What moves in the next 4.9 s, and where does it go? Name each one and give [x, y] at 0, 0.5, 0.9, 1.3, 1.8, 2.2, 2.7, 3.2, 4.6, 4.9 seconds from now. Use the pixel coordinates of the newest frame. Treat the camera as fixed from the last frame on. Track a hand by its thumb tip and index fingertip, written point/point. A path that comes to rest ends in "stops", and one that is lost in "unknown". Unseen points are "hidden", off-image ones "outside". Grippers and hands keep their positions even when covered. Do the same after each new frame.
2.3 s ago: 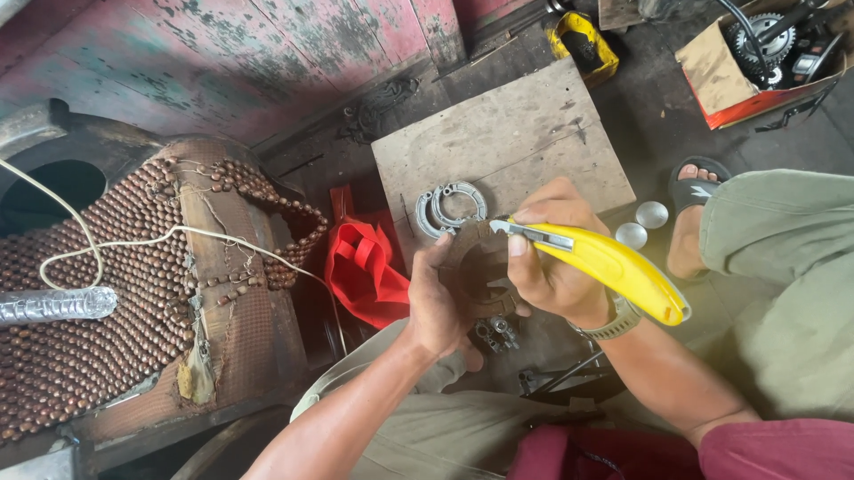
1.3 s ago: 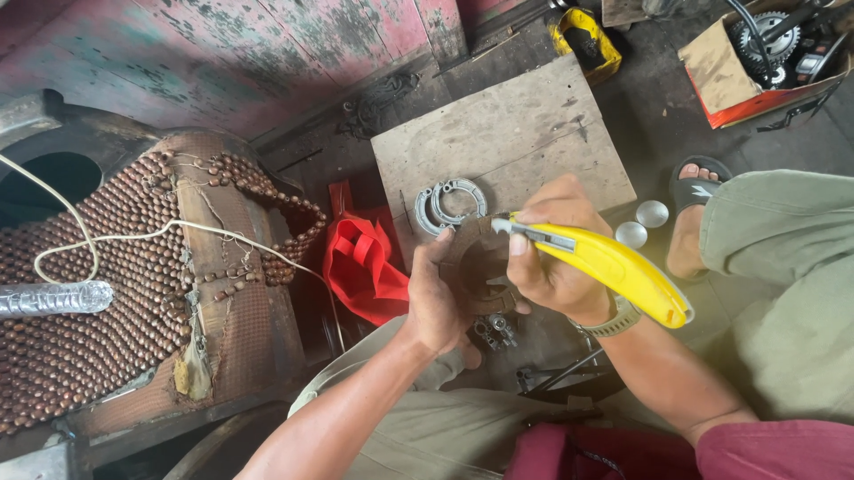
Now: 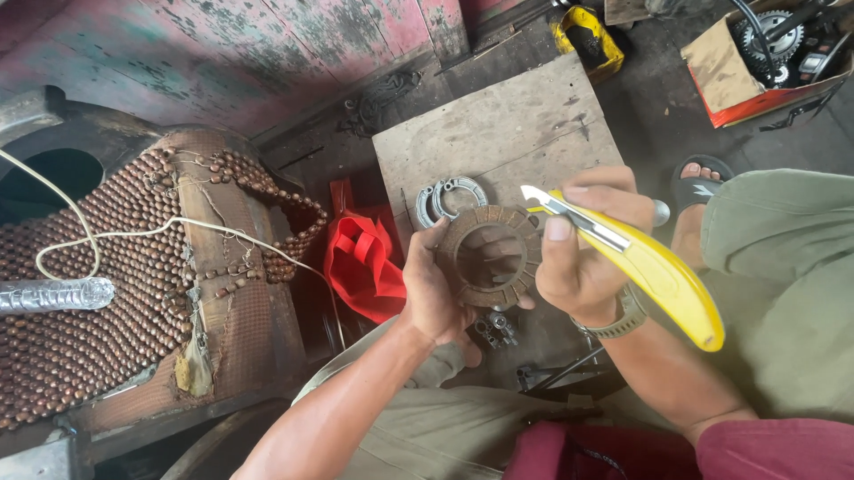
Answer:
yellow hook-blade cutter: [638, 257] [608, 252] [606, 255] [607, 257] [605, 257] [599, 270] [592, 276] [642, 263] [616, 262] [592, 279]
left hand: [434, 216]/[514, 220] [435, 215]/[510, 222] [437, 216]/[507, 224] [441, 215]/[505, 222] [441, 211]/[509, 216] [441, 215]/[502, 223] [436, 224]/[495, 228] [424, 212]/[514, 216] [429, 218]/[495, 206] [436, 218]/[501, 209]
right hand: [559, 217]/[573, 194] [523, 225]/[533, 205] [519, 227]/[533, 206] [524, 229]/[537, 209] [528, 219]/[539, 201] [513, 244]/[524, 219] [508, 247]/[518, 223] [567, 222]/[591, 200] [530, 230]/[557, 200] [515, 244]/[540, 221]

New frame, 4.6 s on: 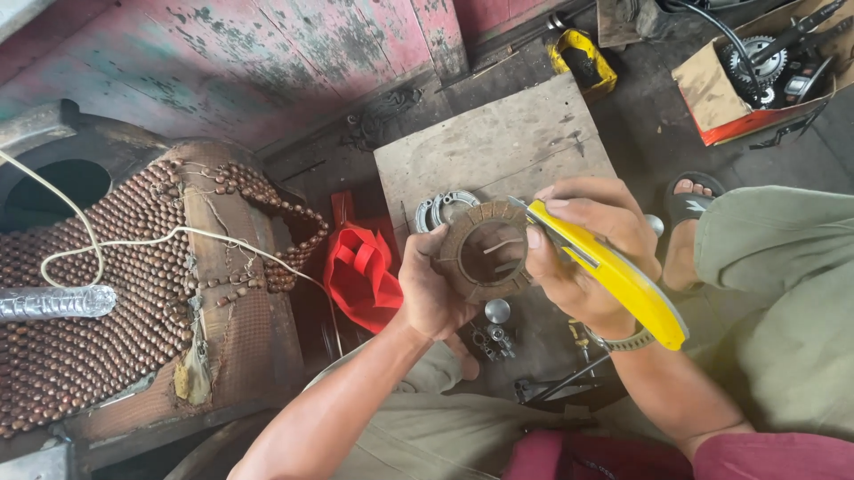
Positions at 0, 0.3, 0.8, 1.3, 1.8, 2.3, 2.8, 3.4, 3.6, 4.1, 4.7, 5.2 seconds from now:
yellow hook-blade cutter: [607, 265] [585, 281] [588, 285] [603, 295] [584, 309] [564, 305] [550, 309] stops
left hand: [431, 224]/[494, 214] [437, 224]/[500, 217] [439, 230]/[500, 228] [438, 229]/[510, 229] [439, 228]/[500, 227] [442, 230]/[496, 239] [438, 225]/[496, 230] [446, 235]/[488, 237] [449, 233]/[499, 232] [447, 230]/[499, 230] [460, 228]/[502, 241] [441, 228]/[493, 228]
right hand: [526, 235]/[552, 206] [512, 248]/[535, 226] [514, 255]/[537, 229] [527, 262]/[558, 236] [507, 275]/[534, 253] [496, 271]/[515, 253] [491, 264]/[502, 254] stops

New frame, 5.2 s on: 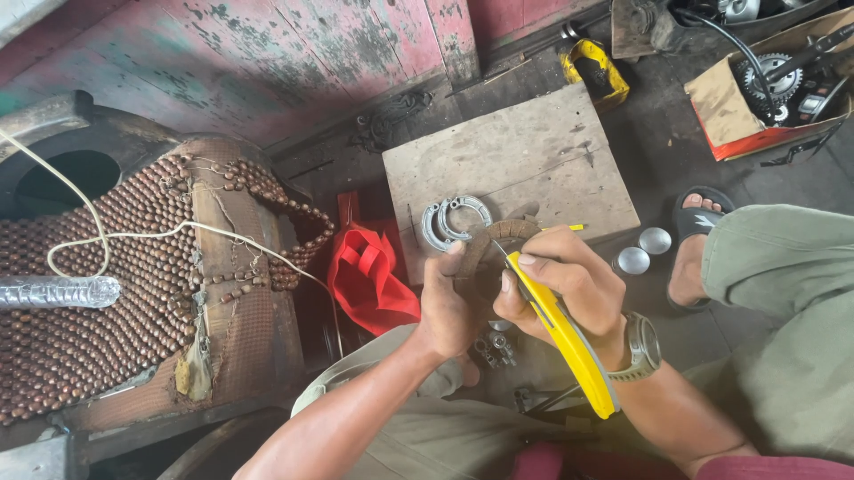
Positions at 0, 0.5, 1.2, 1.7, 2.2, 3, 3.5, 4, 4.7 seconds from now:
yellow hook-blade cutter: [562, 327] [551, 326] [566, 321] [556, 325] [546, 320] [545, 315] [557, 328] stops
left hand: [450, 230]/[503, 232] [452, 229]/[502, 235] [458, 232]/[505, 247] [455, 219]/[500, 233] [455, 233]/[500, 243] [459, 237]/[503, 250] [460, 254]/[478, 272] [468, 238]/[508, 250] [465, 254]/[500, 256]

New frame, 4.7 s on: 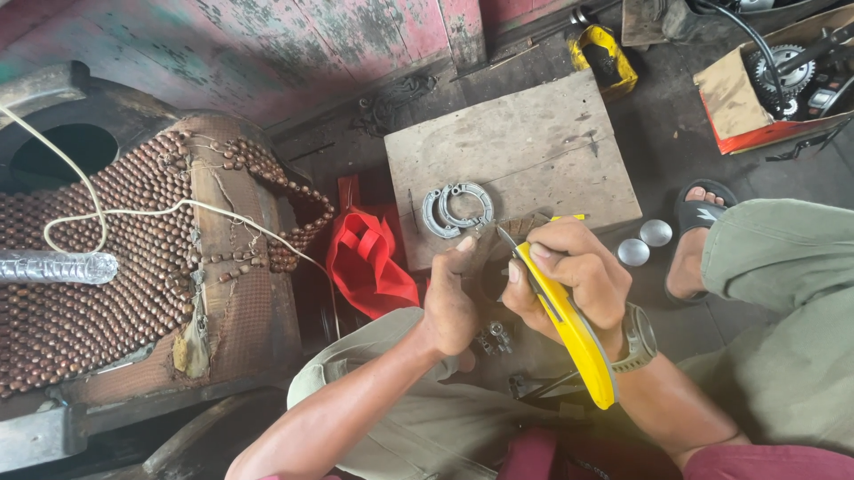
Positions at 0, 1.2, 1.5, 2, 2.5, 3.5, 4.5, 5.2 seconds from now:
yellow hook-blade cutter: [566, 317] [576, 333] [575, 330] [574, 331] [578, 324] [581, 323] [655, 308] [603, 324]
left hand: [469, 244]/[505, 247] [456, 236]/[498, 248] [462, 238]/[500, 251] [465, 237]/[503, 258] [466, 218]/[512, 237] [470, 224]/[506, 233] [460, 219]/[530, 231] [477, 221]/[512, 246]
right hand: [511, 263]/[530, 258] [511, 273]/[530, 274] [512, 269]/[531, 270] [512, 269]/[528, 269] [518, 261]/[537, 269] [521, 255]/[539, 265] [580, 258]/[603, 250] [526, 271]/[551, 256]

